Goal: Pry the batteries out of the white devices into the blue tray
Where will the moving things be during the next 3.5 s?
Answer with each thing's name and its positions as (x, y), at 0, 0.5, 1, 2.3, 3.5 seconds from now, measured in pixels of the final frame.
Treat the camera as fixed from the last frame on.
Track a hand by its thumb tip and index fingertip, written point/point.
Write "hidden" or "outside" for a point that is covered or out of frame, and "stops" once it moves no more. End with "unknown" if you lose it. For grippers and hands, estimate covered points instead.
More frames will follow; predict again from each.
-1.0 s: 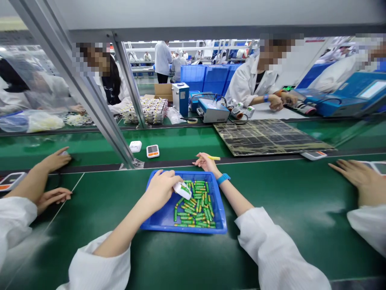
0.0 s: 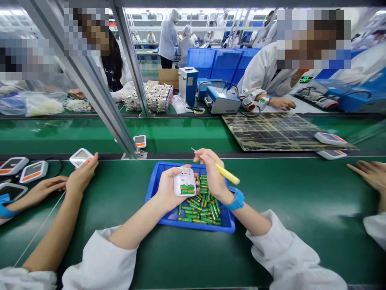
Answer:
yellow pry tool: (222, 171) (213, 173) (212, 180) (220, 175) (210, 150)
white device with orange trim: (185, 182) (180, 179) (178, 178) hidden (195, 146)
right hand: (202, 155)/(196, 158) (185, 176)/(198, 178) (188, 178)/(198, 183) (197, 175)/(207, 178) (194, 150)/(205, 146)

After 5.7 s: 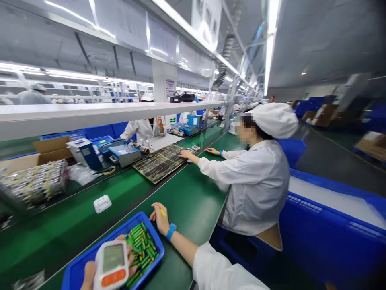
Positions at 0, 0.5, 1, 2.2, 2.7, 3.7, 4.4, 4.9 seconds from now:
yellow pry tool: (162, 212) (163, 207) (149, 232) (154, 225) (152, 234) (133, 226) (115, 200) (132, 205)
white device with orange trim: hidden (124, 257) (120, 262) hidden (116, 266) (116, 234) (107, 216) (101, 204)
white device with orange trim: outside outside outside outside outside outside outside (104, 258)
right hand: (155, 202)/(151, 206) (157, 198)/(153, 203) (125, 251)/(142, 245) (136, 242)/(150, 236) (131, 250)/(146, 247) (114, 241)/(128, 228) (112, 201)/(118, 193) (123, 196)/(118, 209)

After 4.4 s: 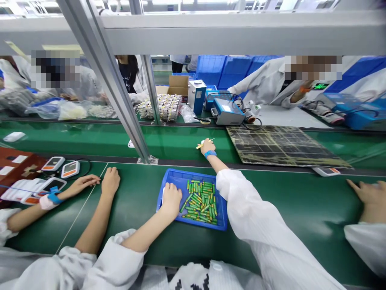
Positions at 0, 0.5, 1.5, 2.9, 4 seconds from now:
yellow pry tool: (201, 145) (222, 166) (214, 211) (213, 193) (205, 158)
white device with orange trim: (200, 159) (199, 146) stops
white device with orange trim: (165, 195) (188, 185) (187, 189) (185, 189) (194, 158)
left hand: (180, 199)/(185, 194) (190, 172)/(193, 178) (197, 186)/(192, 182) (191, 191)/(188, 181) (188, 185)/(180, 176)
right hand: (199, 144)/(205, 142) (220, 152)/(209, 159) (194, 200)/(202, 209) (200, 193)/(209, 195) (191, 161)/(204, 156)

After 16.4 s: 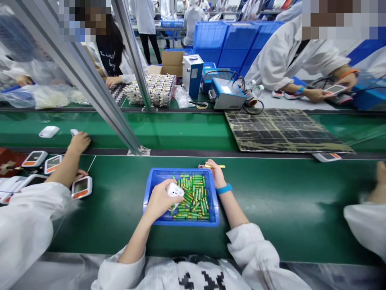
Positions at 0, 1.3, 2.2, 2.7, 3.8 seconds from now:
yellow pry tool: (213, 166) (215, 216) (221, 207) (217, 218) (216, 197)
white device with orange trim: (175, 193) (186, 196) (182, 200) stops
left hand: (180, 198)/(176, 182) (193, 199)/(187, 188) (187, 199)/(181, 187) (186, 198)/(181, 187) (171, 193)/(174, 186)
right hand: (206, 162)/(212, 167) (194, 207)/(199, 213) (201, 203)/(209, 208) (197, 208)/(203, 216) (200, 198)/(208, 201)

